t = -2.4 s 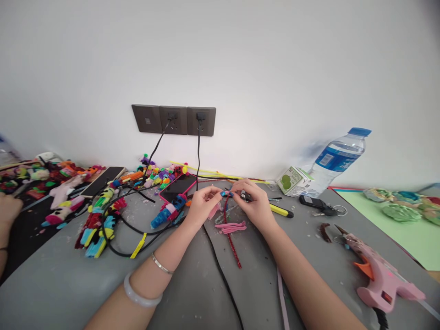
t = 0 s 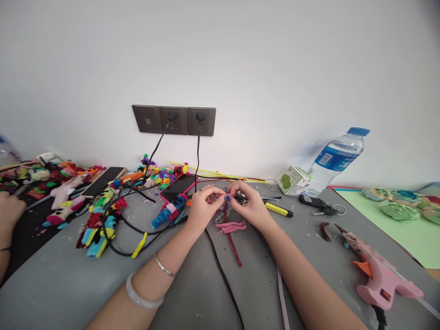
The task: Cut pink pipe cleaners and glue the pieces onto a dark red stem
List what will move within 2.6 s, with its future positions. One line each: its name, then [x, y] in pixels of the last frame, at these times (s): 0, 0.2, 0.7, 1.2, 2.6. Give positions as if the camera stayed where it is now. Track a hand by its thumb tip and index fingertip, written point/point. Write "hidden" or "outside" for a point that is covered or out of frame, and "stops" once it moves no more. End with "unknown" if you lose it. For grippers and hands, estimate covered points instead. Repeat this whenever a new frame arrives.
short pink pipe cleaner piece: [227, 195] [227, 195] [227, 194] [226, 194] [216, 183]
left hand: [224, 196]/[226, 197] [224, 196]/[226, 196] [224, 194]/[226, 196] [223, 193]/[226, 195] [211, 185]/[212, 187]

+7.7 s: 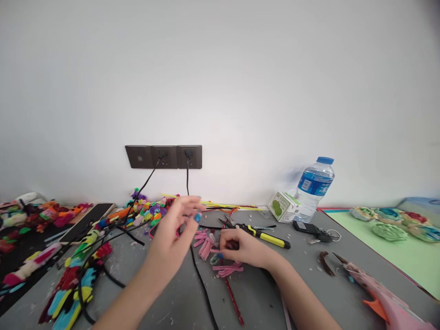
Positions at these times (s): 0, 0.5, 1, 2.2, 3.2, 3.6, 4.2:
short pink pipe cleaner piece: [215, 251] [219, 235] [219, 235] [218, 240] [218, 234] stops
left hand: [200, 216]/[202, 202] [216, 232]/[213, 235] [214, 236]/[208, 235] [220, 238]/[216, 241] [220, 241]/[216, 233] [216, 238]/[214, 240] [215, 236]/[215, 238]
right hand: [220, 254]/[227, 258] [220, 232]/[220, 234] [226, 230]/[227, 233] [222, 239]/[225, 239] [220, 233]/[224, 233] [220, 234]/[225, 237] [220, 233]/[221, 231]

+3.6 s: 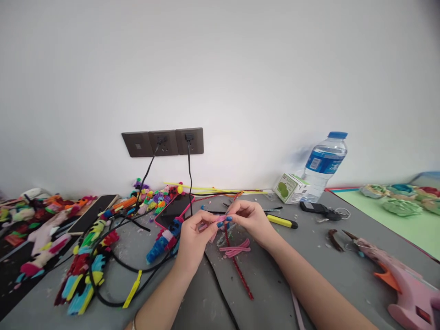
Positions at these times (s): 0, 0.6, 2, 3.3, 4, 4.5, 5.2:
pink hot glue gun: [401, 280] [401, 280] [401, 280] hidden [263, 194] [257, 208] [255, 207]
short pink pipe cleaner piece: [223, 219] [222, 217] [220, 216] [212, 209] [211, 206] [214, 210] [215, 212]
left hand: [221, 220]/[219, 222] [219, 219]/[220, 221] [219, 217]/[217, 221] [212, 212]/[209, 211] [211, 208]/[207, 209] [213, 214]/[209, 215] [214, 216]/[211, 217]

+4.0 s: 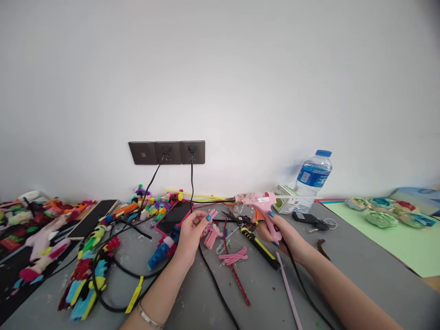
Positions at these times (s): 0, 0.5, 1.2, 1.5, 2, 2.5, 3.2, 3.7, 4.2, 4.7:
pink hot glue gun: [261, 204] [256, 215] [254, 215] [253, 215] [253, 215] [253, 214] [258, 208] stops
right hand: [267, 209]/[270, 236] [258, 223]/[257, 238] [258, 224]/[267, 244] [257, 224]/[263, 241] [257, 225]/[256, 236] [258, 222]/[258, 235] [261, 214]/[270, 239] stops

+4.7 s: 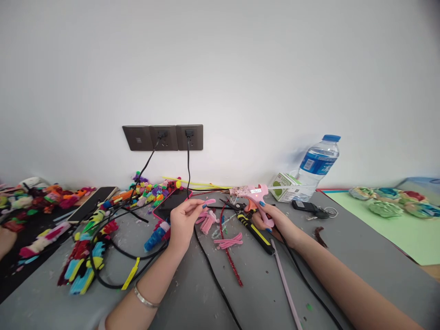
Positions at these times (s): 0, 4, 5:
pink hot glue gun: [255, 195] [384, 266] [384, 266]
short pink pipe cleaner piece: [209, 202] [212, 206] [221, 214]
left hand: [204, 205]/[204, 204] [206, 208]/[207, 208] [213, 214]/[215, 216]

